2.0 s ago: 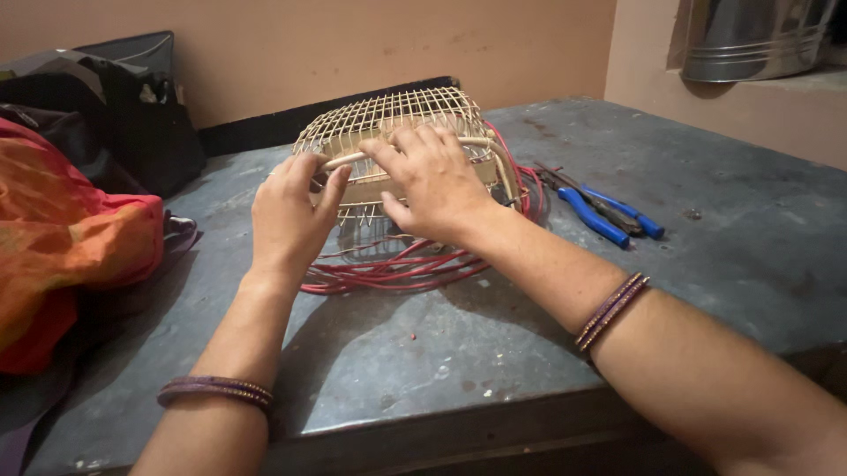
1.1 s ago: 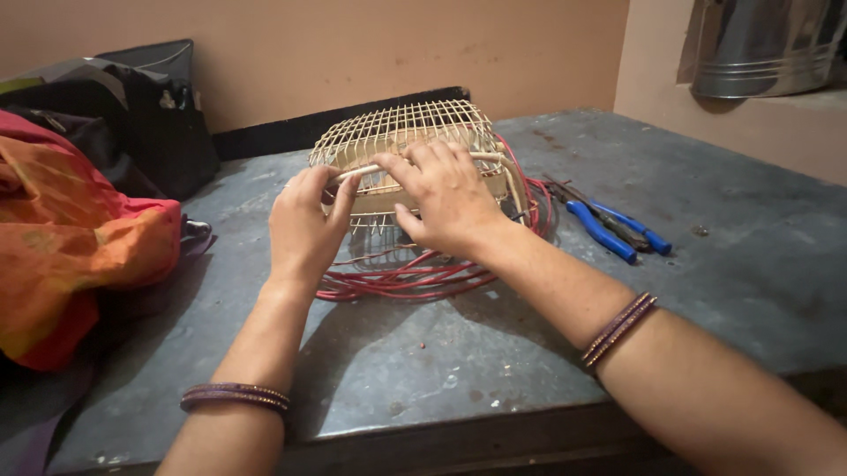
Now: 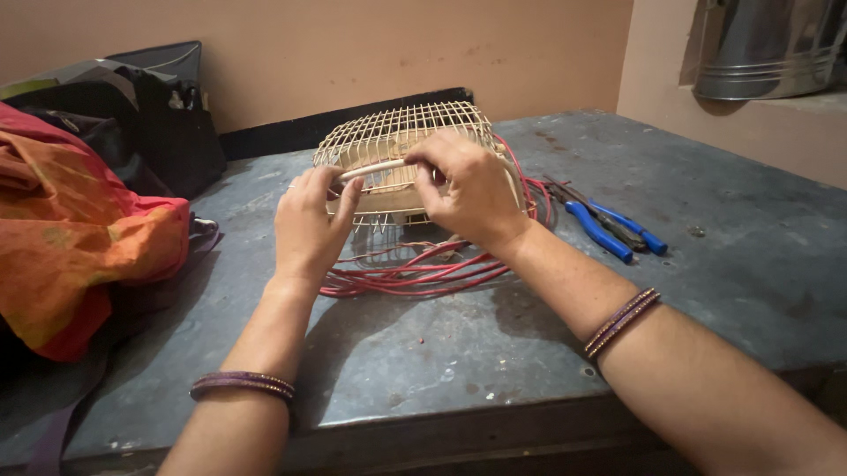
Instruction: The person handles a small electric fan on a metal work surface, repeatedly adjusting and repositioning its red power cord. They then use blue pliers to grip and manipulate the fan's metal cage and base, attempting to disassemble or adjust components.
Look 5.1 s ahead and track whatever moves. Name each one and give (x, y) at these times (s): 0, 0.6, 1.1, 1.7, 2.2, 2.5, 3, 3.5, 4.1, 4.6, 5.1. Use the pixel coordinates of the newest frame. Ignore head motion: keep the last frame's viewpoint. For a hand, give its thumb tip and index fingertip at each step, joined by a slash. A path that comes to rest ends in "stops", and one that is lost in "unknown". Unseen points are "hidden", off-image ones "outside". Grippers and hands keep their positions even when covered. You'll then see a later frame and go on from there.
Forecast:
red power cord: (413, 279) (413, 279) (413, 279) (413, 279) (413, 279) (413, 279) (413, 279) (413, 279) (435, 273) (444, 264) (431, 268)
left hand: (360, 183)/(344, 184) (363, 182)/(344, 168) (389, 204)/(360, 162) (318, 151)/(315, 157) (390, 184)/(366, 149) (298, 151)/(311, 179) (319, 153)/(339, 174) (315, 156)/(337, 175) (365, 150)/(344, 145) (379, 162)/(365, 151) (381, 166)/(370, 166)
right hand: (422, 170)/(415, 160) (485, 110)/(473, 121) (506, 128)/(510, 137) (536, 170)/(535, 168) (534, 175)/(547, 174) (502, 154)/(514, 181) (486, 143)/(484, 163) (541, 145)/(545, 165) (543, 170)/(543, 179) (557, 145)/(547, 152) (557, 163)/(550, 155)

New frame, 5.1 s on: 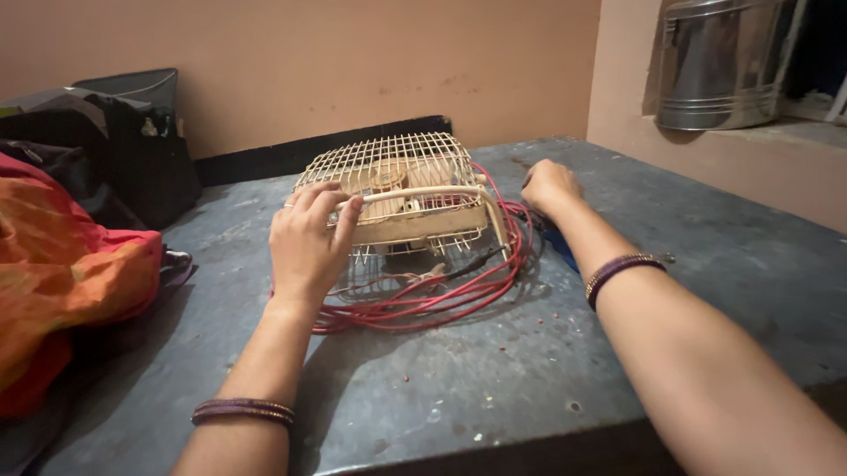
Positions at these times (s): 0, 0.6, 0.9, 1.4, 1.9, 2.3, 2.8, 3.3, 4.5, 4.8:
right hand: (531, 191)/(524, 184) (521, 213)/(522, 198) (513, 219)/(523, 209) (519, 209)/(525, 200) (509, 180)/(508, 168) (498, 186)/(504, 191) (519, 192)/(520, 187) (517, 190)/(518, 187) (511, 189)/(508, 192) (505, 188)/(500, 189)

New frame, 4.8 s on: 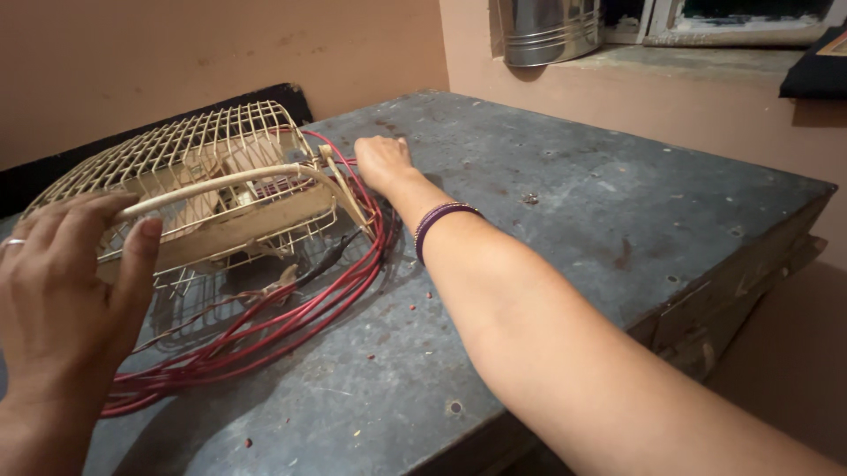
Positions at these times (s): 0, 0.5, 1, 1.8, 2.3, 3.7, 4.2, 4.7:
small cream wire-cage fan: (195, 201) (178, 201) (163, 202) (166, 198) (163, 198) (161, 226) stops
red power cord: (267, 332) (294, 328) (296, 328) (295, 328) (303, 324) (254, 327) (210, 366) (192, 372)
left hand: (146, 228)/(121, 221) (152, 222)/(123, 217) (149, 224)/(128, 212) (151, 219)/(129, 207) (154, 220)/(129, 206) (68, 196)/outside (20, 209)/outside outside
right hand: (371, 157)/(367, 160) (371, 157)/(371, 164) (353, 156)/(349, 153) (367, 144)/(365, 144) (376, 161)/(379, 155) (115, 25)/(115, 35) (86, 156)/(45, 135) (232, 180)/(179, 171)

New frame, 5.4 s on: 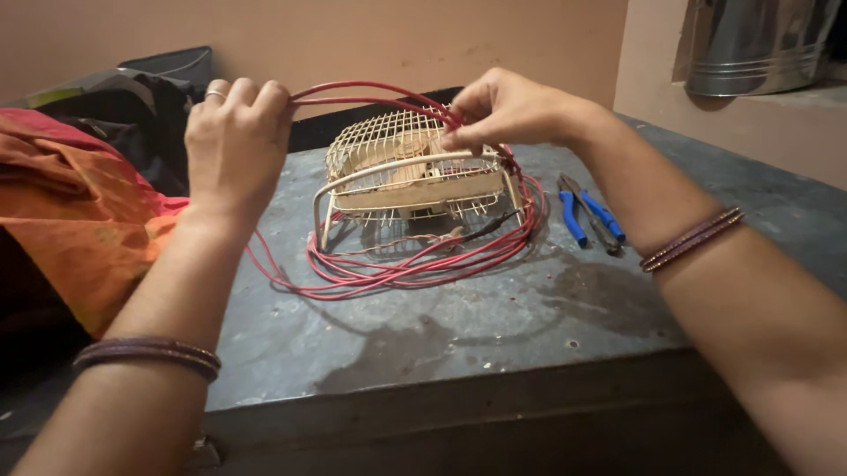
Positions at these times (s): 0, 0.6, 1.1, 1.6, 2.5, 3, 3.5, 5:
red power cord: (394, 264) (396, 266) (401, 261) (405, 241) (399, 216) (411, 98) (397, 81) (406, 42)
left hand: (290, 108)/(275, 111) (234, 139)/(223, 130) (257, 142)/(269, 158) (229, 164)/(231, 159) (212, 149)/(216, 151) (254, 127)/(263, 177) (388, 45)/(372, 61) (378, 47)/(379, 46)
right hand: (448, 147)/(447, 144) outside/(484, 3) (483, 53)/(484, 56) (450, 228)/(423, 141) (458, 225)/(435, 188) (477, 108)/(473, 99) (441, 84)/(435, 66) (476, 113)/(486, 114)

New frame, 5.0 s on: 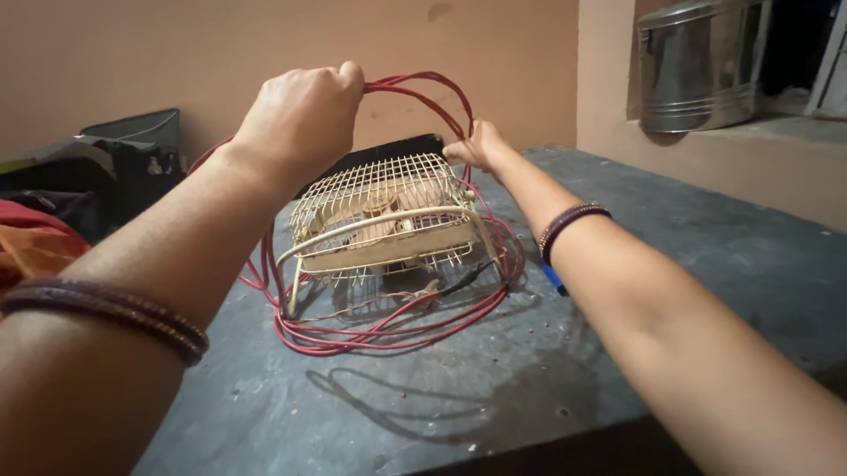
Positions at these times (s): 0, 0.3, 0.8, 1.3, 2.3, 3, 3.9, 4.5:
small cream wire-cage fan: (384, 219) (384, 219) (384, 219) (385, 212) (381, 214) (385, 221) (360, 235) (360, 235)
red power cord: (371, 90) (349, 89) (317, 114) (321, 114) (252, 131) (130, 126) (121, 113) (160, 295)
left hand: (338, 99)/(339, 99) (307, 103)/(305, 103) (275, 133)/(274, 133) (302, 118)/(298, 113) (215, 142)/(215, 144) (52, 142)/(39, 139) (80, 94)/(66, 169) outside
right hand: (448, 153)/(459, 154) (416, 135)/(427, 114) (389, 151)/(412, 99) (375, 166)/(402, 132) (423, 162)/(431, 161) (383, 173)/(399, 146) (220, 165)/(226, 107) (218, 199)/(230, 180)

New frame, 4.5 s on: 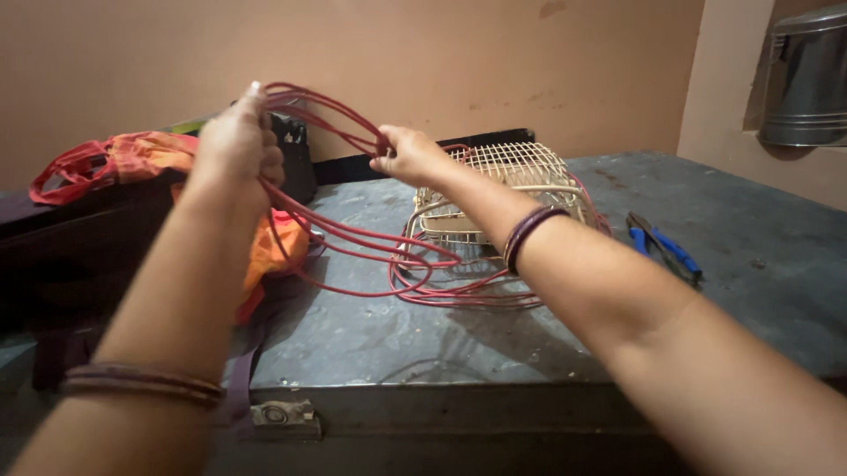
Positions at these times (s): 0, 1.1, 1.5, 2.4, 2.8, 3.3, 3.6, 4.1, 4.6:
small cream wire-cage fan: (500, 194) (500, 194) (486, 203) (486, 193) (485, 190) (481, 196) (487, 187) (474, 190) (476, 192)
red power cord: (331, 229) (314, 195) (349, 271) (372, 243) (351, 214) (366, 218) (397, 236) (394, 245) (382, 253)
left hand: (257, 80)/(258, 116) (279, 206)/(260, 214) (276, 285)/(274, 285) (354, 243)/(352, 247) (320, 213)/(325, 230) (358, 227)/(354, 229) (387, 200)/(374, 209) (329, 179)/(323, 189) (284, 237)/(271, 241)
right hand: (370, 164)/(378, 151) (337, 232)/(330, 184) (418, 181)/(434, 182) (477, 193)/(480, 202) (499, 189)/(500, 199) (431, 202)/(449, 177) (432, 219)/(432, 178) (486, 213)/(449, 184) (468, 212)/(471, 188)

